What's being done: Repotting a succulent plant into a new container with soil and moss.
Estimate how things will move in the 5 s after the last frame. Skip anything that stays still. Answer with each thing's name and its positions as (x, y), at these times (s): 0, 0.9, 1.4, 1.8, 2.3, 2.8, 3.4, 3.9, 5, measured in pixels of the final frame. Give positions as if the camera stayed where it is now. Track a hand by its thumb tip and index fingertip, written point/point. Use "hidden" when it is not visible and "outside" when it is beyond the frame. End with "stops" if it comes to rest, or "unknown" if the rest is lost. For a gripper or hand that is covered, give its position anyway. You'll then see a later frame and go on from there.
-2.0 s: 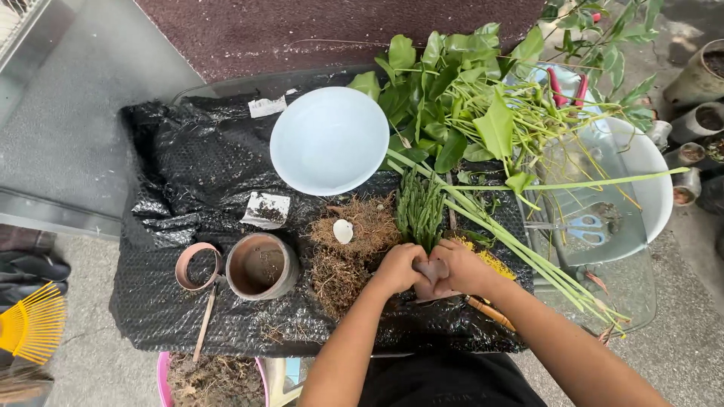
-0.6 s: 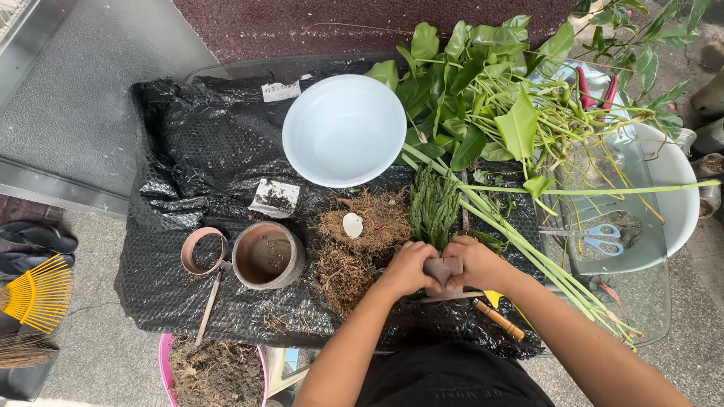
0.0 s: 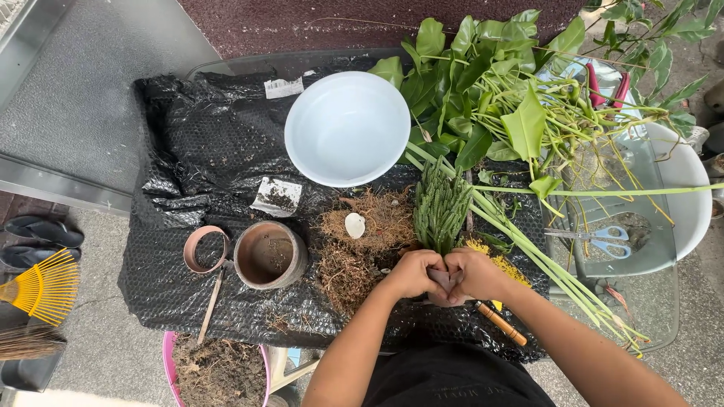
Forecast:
succulent in pink plastic pot: (442, 249) (442, 246) (446, 245) (446, 248) (446, 244) (455, 247) (458, 236) (454, 242) (450, 240)
small trowel with orange handle: (485, 311) (485, 311) (491, 305) (490, 308) (514, 304) (577, 250) (568, 245) stops
mini spade with thin wooden handle: (446, 295) (446, 295) (446, 295) (446, 295) (446, 295) (533, 313) (529, 273) (511, 265) (511, 265)
knife with dark wooden handle: (546, 294) (546, 294) (546, 294) (546, 294) (546, 294) (546, 294) (546, 294) (538, 291) (508, 267)
left hand: (442, 299)/(439, 276) (448, 284)/(439, 257) (452, 300)/(439, 254) (451, 296)/(438, 257) (422, 304)/(442, 268) (501, 304)/(520, 300) (483, 307)/(480, 253) (454, 302)/(440, 248) (456, 294)/(445, 248)
right hand: (453, 301)/(459, 277) (494, 278)/(495, 262) (497, 327)/(506, 310) (500, 323)/(509, 314) (521, 318)/(526, 306) (570, 273)/(579, 263) (517, 318)/(528, 296) (550, 313)/(554, 292) (532, 264)/(533, 265)

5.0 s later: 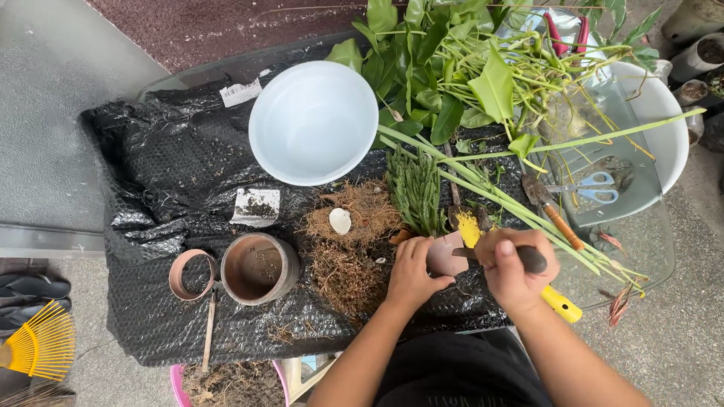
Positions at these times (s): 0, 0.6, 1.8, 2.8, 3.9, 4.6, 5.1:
knife with dark wooden handle: (486, 254) (484, 264) (491, 266) (473, 261) (478, 294) stops
right hand: (512, 245)/(514, 244) (530, 296)/(527, 297) (550, 301)/(549, 300) (507, 258)/(507, 261) (484, 318)/(487, 300) (484, 319)/(485, 295) (480, 316)/(484, 289)

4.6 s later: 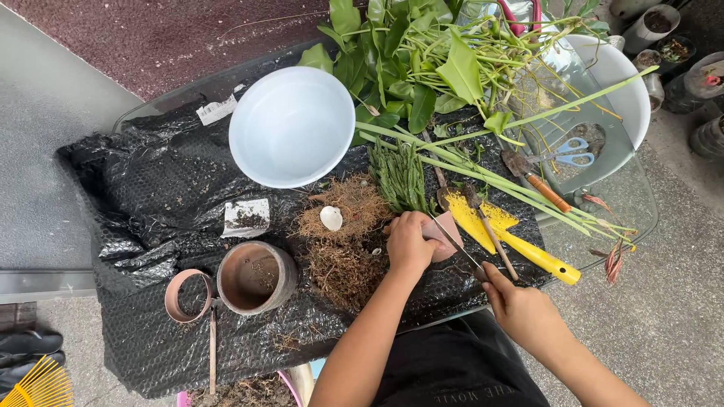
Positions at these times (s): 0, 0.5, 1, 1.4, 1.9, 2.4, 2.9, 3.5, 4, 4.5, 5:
knife with dark wooden handle: (477, 268) (476, 266) (481, 272) (467, 264) (470, 268) (473, 272) (474, 275) (478, 280) (479, 290) (472, 276) (474, 276)
right hand: (486, 289)/(484, 265) (482, 286)/(481, 260) (486, 294)/(485, 266) (472, 282)/(475, 261) (473, 287)/(478, 264) (476, 291)/(482, 268) (477, 298)/(483, 273) (481, 304)/(487, 277) (482, 314)/(489, 287) (471, 297)/(481, 272) (472, 296)/(482, 271)

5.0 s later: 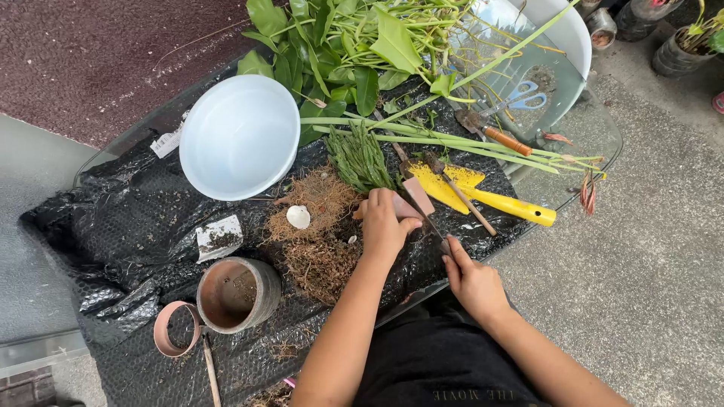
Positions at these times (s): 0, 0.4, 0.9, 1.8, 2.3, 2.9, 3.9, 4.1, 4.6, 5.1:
knife with dark wooden handle: (443, 242) (452, 258) (456, 264) (464, 263) (461, 261) (441, 238) (482, 189) (465, 187) stops
right hand: (446, 262)/(450, 236) (456, 276)/(458, 250) (458, 284)/(461, 256) (471, 284)/(472, 253) (466, 284)/(468, 254) (446, 258)/(448, 229) (488, 217)/(493, 192) (451, 210)/(456, 185) (415, 212)/(409, 185) (418, 210)/(415, 182)

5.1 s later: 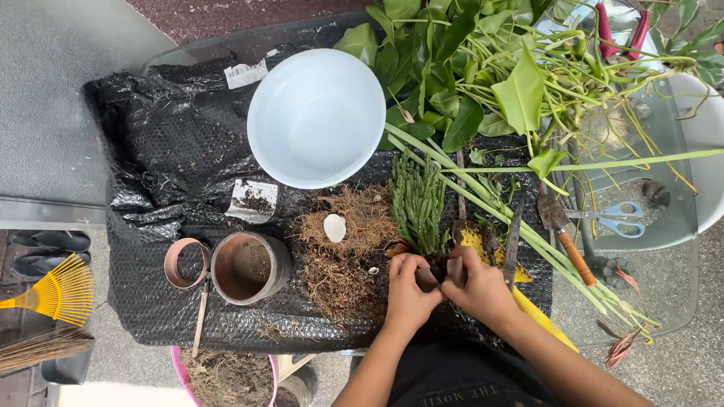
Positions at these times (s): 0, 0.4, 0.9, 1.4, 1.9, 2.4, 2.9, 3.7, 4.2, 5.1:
left hand: (441, 288)/(426, 268) (438, 286)/(420, 268) (436, 282)/(419, 267) (437, 278)/(399, 260) (434, 282)/(392, 265) (435, 284)/(393, 267) (433, 285)/(397, 266) (430, 281)/(393, 264) (438, 290)/(405, 259) (435, 290)/(398, 247)
right hand: (446, 283)/(456, 253) (446, 279)/(455, 262) (444, 279)/(454, 264) (436, 274)/(454, 273) (443, 269)/(457, 274) (442, 274)/(453, 282) (445, 281)/(452, 277) (442, 278)/(451, 278) (438, 280)/(455, 253) (434, 278)/(446, 234)

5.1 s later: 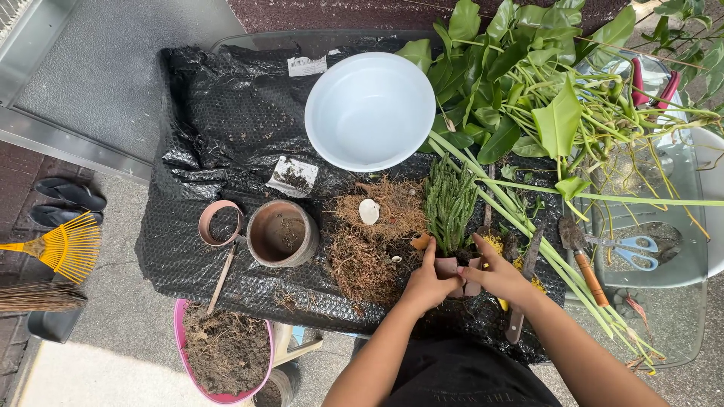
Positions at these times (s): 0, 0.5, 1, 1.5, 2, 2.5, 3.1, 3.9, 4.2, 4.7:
light brown fibrous moss clump: (381, 209) (381, 209) (381, 209) (381, 209) (381, 209) (381, 209) (381, 209) (400, 205) (402, 208) (408, 194)
dark brown clump of roots and soil: (364, 267) (364, 267) (364, 267) (364, 267) (364, 267) (360, 271) (370, 272) (377, 277) stops
white shell piece: (369, 211) (369, 211) (369, 211) (369, 211) (369, 211) (369, 211) (369, 211) (378, 220) (361, 229) hidden
left hand: (462, 281)/(428, 237) (461, 282)/(429, 237) (459, 280)/(426, 239) (435, 276)/(428, 260) (352, 295)/(348, 281) (354, 298)/(346, 261) (343, 276)/(339, 265) (376, 238)/(373, 209) (364, 250)/(353, 217) (394, 229)/(378, 170)
right hand: (460, 270)/(475, 234) (457, 269)/(465, 231) (456, 269)/(468, 233) (457, 268)/(482, 231) (389, 287)/(387, 262) (365, 276)/(365, 258) (381, 263)/(378, 246) (412, 220)/(407, 200) (422, 204)/(423, 183) (442, 178)/(436, 167)

